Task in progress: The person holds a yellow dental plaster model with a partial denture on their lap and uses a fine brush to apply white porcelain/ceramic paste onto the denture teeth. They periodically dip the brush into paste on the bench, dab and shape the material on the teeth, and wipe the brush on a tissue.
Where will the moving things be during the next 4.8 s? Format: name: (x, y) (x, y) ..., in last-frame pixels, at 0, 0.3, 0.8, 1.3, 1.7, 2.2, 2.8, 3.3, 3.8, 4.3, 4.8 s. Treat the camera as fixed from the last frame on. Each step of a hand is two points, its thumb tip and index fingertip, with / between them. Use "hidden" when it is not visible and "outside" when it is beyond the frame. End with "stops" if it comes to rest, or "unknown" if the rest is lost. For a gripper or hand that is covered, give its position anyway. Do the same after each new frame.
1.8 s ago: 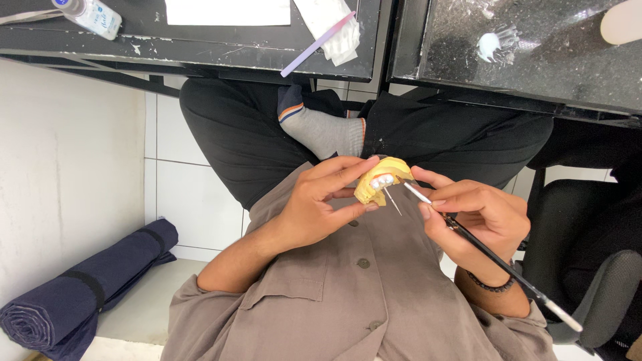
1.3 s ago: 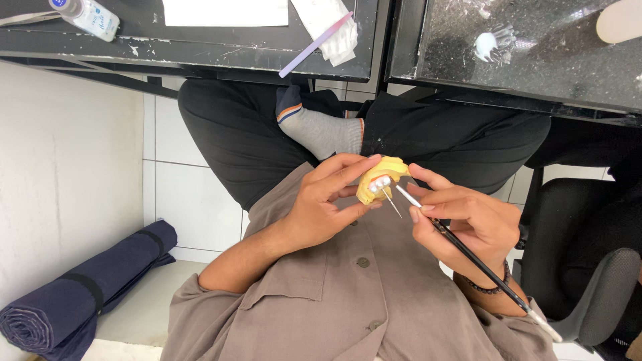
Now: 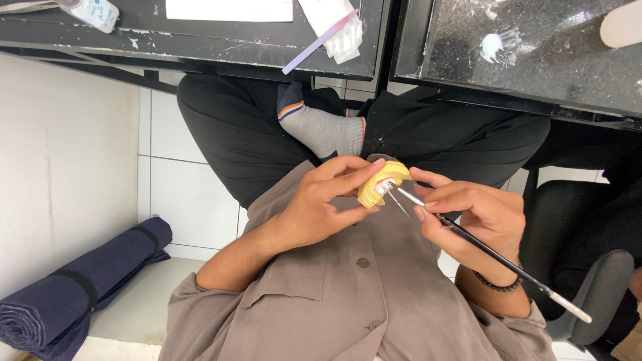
yellow dental model with denture: (381, 183) (378, 177) (345, 195) (344, 219) (343, 218) (364, 200) (366, 200) (364, 202) (364, 201) (351, 176) (315, 150)
fine black-handled brush: (487, 250) (503, 241) (453, 236) (438, 256) (436, 258) (438, 266) (439, 267) (442, 272) (438, 269) (576, 197) hidden
left hand: (375, 212)/(386, 163) (365, 201)/(375, 151) (356, 241)/(361, 179) (352, 265)/(358, 209) (346, 251)/(360, 208) (353, 229)/(380, 200) (356, 229)/(383, 201) (352, 233)/(379, 205) (357, 230)/(381, 202) (361, 210)/(369, 162) (338, 183)/(329, 113)
right hand: (418, 205)/(428, 203) (437, 199)/(450, 199) (411, 219)/(413, 208) (392, 240)/(403, 234) (384, 235)/(399, 233) (393, 225)/(411, 225) (393, 224)/(411, 225) (395, 229)/(411, 232) (391, 227)/(409, 228) (552, 150)/(558, 164) (636, 125)/(640, 132)

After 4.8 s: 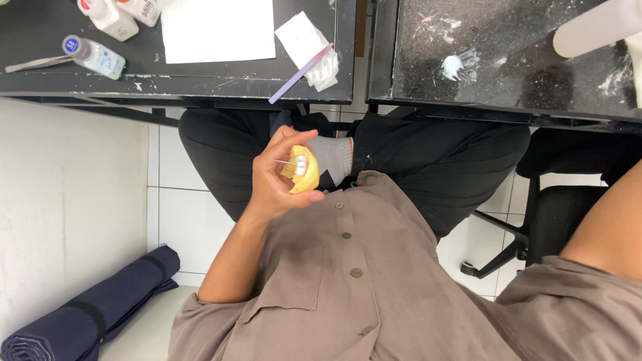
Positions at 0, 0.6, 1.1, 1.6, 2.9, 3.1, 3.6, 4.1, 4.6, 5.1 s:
yellow dental model with denture: (302, 168) (319, 179) (291, 180) (277, 183) (327, 209) (326, 211) (322, 227) (332, 213) stops
fine black-handled brush: hidden hidden (415, 143) (350, 119) (411, 258) (411, 258) (407, 277) (412, 264) (409, 267) (405, 266)
left hand: (325, 198)/(314, 135) (327, 212)/(322, 128) (299, 208)/(295, 130) (285, 207)/(279, 136) (329, 239)/(331, 148) (326, 241)/(332, 149) (317, 259)/(329, 152) (338, 241)/(314, 140) stops
right hand: (609, 127)/(614, 133) (608, 116)/(605, 123) (402, 126)/(402, 124) (339, 108)/(343, 102) (369, 229)/(383, 224) (372, 231)/(385, 226) (367, 259)/(377, 252) (370, 234)/(387, 230) (366, 234)/(385, 232) (363, 233)/(384, 232)

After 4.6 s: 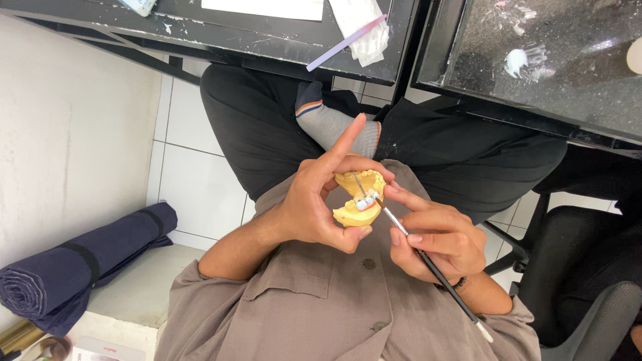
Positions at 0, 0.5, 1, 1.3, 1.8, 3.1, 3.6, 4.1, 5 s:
yellow dental model with denture: (360, 199) (360, 199) (359, 202) (358, 203) (358, 205) (359, 210) (361, 209) (360, 210) (363, 219)
fine black-handled brush: (432, 267) (428, 265) (432, 270) (433, 270) (444, 271) (442, 278) (445, 281) (446, 280) (455, 284)
left hand: (362, 228)/(356, 120) (362, 228)/(358, 121) (358, 231)/(360, 123) (355, 231)/(360, 124) (351, 232)/(368, 126) (351, 238)/(359, 122) (353, 237)/(359, 123) (353, 236)/(364, 123) (357, 250)/(362, 133)
right hand: (390, 227)/(413, 228) (386, 225)/(411, 228) (390, 231)/(416, 232) (390, 232)/(414, 232) (401, 233)/(424, 233) (393, 241)/(417, 237) (394, 242)/(417, 239) (397, 242)/(420, 238) (404, 247)/(425, 246)

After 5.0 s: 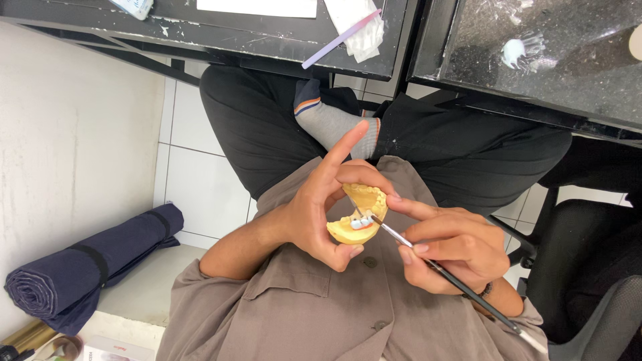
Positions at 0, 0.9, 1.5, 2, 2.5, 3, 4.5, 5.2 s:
yellow dental model with denture: (359, 216) (358, 218) (357, 217) (365, 203) (364, 200) (355, 195) (361, 200) (361, 203)
fine black-handled brush: (453, 280) (471, 277) (464, 278) (455, 269) (485, 265) (594, 83) (459, 250) (438, 254)
left hand: (355, 247)/(356, 129) (354, 251)/(359, 133) (354, 251)/(359, 134) (368, 236)/(354, 126) (367, 233)/(352, 122) (355, 224)/(344, 118) (362, 233)/(353, 119) (362, 233)/(354, 125)
right hand: (402, 243)/(422, 242) (419, 240)/(434, 239) (413, 241)/(429, 238) (403, 232)/(423, 227) (440, 228)/(456, 222) (577, 63)/(569, 77) (422, 240)/(432, 231) (404, 232)/(412, 223)

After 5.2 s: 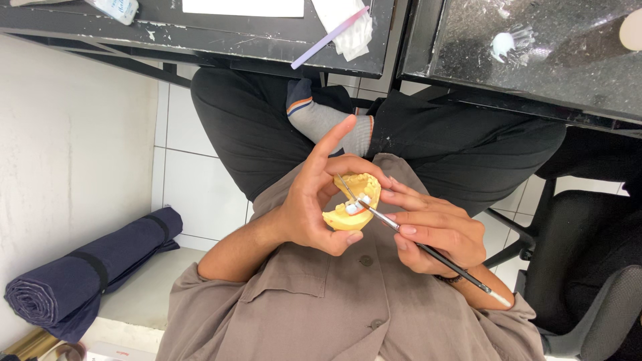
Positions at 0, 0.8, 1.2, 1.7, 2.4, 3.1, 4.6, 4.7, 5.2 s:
yellow dental model with denture: (354, 203) (353, 203) (354, 203) (356, 201) (357, 202) (352, 196) stops
fine black-handled brush: (432, 252) (440, 253) (446, 256) (443, 261) (441, 266) (586, 76) (518, 199) (468, 225) (443, 240)
right hand: (398, 230)/(406, 221) (402, 232)/(411, 222) (409, 235)/(419, 225) (398, 231)/(415, 226) (397, 233)/(412, 229) (565, 68)/(570, 65) (475, 176)/(487, 174) (429, 214)/(436, 208) (400, 219)/(405, 216)

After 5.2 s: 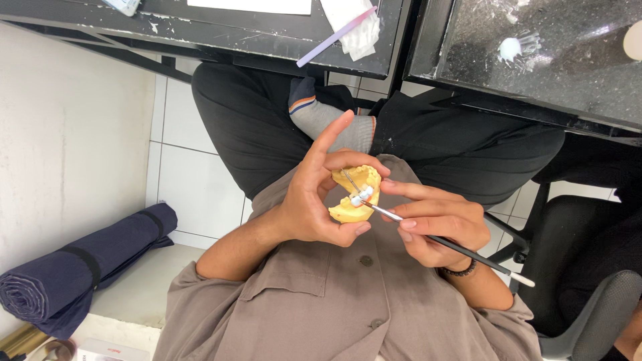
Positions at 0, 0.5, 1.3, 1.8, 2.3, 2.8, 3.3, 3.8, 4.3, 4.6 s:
fine black-handled brush: (446, 243) (446, 244) (450, 253) (451, 257) stops
right hand: (402, 221)/(408, 218) (401, 221)/(407, 216) (399, 222)/(410, 217) (398, 223)/(411, 218) (403, 224)/(415, 223) (400, 227)/(413, 224) (399, 227)/(412, 224) (405, 229)/(422, 226) stops

